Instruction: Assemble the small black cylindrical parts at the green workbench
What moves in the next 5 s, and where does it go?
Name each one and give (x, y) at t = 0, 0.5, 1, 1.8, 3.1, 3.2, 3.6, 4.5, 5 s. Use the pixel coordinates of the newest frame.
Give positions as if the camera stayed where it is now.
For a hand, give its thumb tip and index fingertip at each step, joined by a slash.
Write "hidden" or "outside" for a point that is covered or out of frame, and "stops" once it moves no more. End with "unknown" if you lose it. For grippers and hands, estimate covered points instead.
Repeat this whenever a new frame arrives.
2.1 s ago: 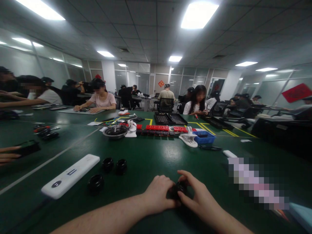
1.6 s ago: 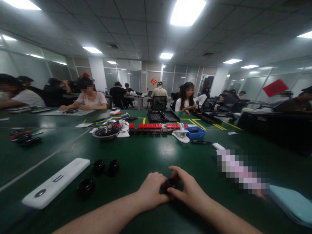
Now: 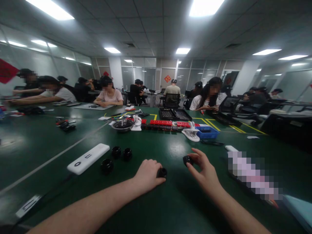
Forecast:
black cylindrical part: (162, 173) (122, 173) (120, 172) (120, 172) (120, 172) (120, 172) (120, 172) hidden hidden
black cylindrical part: (188, 161) (181, 168) (168, 172) (118, 167) (120, 166) (120, 168) hidden hidden hidden
black cylindrical part: (116, 152) (116, 152) (116, 152) (116, 152) (116, 152) (116, 152) (116, 152) (121, 149) (160, 143)
black cylindrical part: (127, 154) (127, 154) (127, 154) (127, 154) (127, 154) (127, 154) (127, 154) (124, 152) (162, 146)
left hand: (164, 181)/(162, 172) (125, 176)/(121, 171) (110, 177)/(106, 175) (98, 159)/(101, 154) (102, 162)/(106, 161) (102, 162)/(106, 161) (97, 160)/(102, 156) (118, 143)/(120, 141) (159, 137)/(158, 135)
right hand: (189, 163)/(191, 150) (182, 170)/(181, 157) (168, 174)/(167, 162) (117, 171)/(114, 165) (115, 170)/(116, 164) (116, 172)/(117, 165) (127, 155)/(128, 146) (125, 146)/(127, 142) (164, 139)/(165, 137)

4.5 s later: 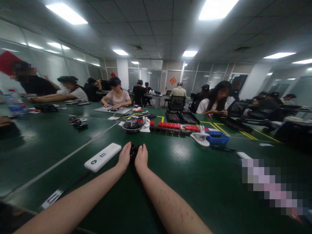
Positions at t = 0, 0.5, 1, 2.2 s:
black cylindrical part: (133, 150) (170, 145) (181, 143) (185, 144)
black cylindrical part: (135, 153) (171, 149) (183, 148) (185, 151)
left hand: (130, 143)/(131, 142) (169, 139)/(168, 138) (178, 138)/(177, 136) (164, 146)/(164, 137)
right hand: (136, 147)/(139, 143) (174, 142)/(175, 140) (185, 140)/(186, 139) unknown

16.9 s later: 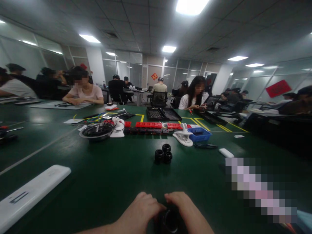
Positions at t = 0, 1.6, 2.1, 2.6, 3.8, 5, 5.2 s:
left hand: outside/(166, 217) (167, 229)/(163, 212) (167, 232)/(163, 212) outside/(163, 214) outside/(161, 215) outside/(162, 215) outside/(160, 219)

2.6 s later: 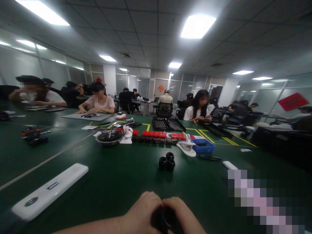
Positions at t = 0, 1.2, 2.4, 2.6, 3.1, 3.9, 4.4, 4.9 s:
black cylindrical part: hidden (167, 219) (166, 216) (168, 219) (166, 219) (168, 215) (169, 213) (169, 211)
left hand: outside/(165, 214) outside/(163, 215) outside/(164, 215) outside/(163, 218) outside/(163, 215) outside/(160, 217) stops

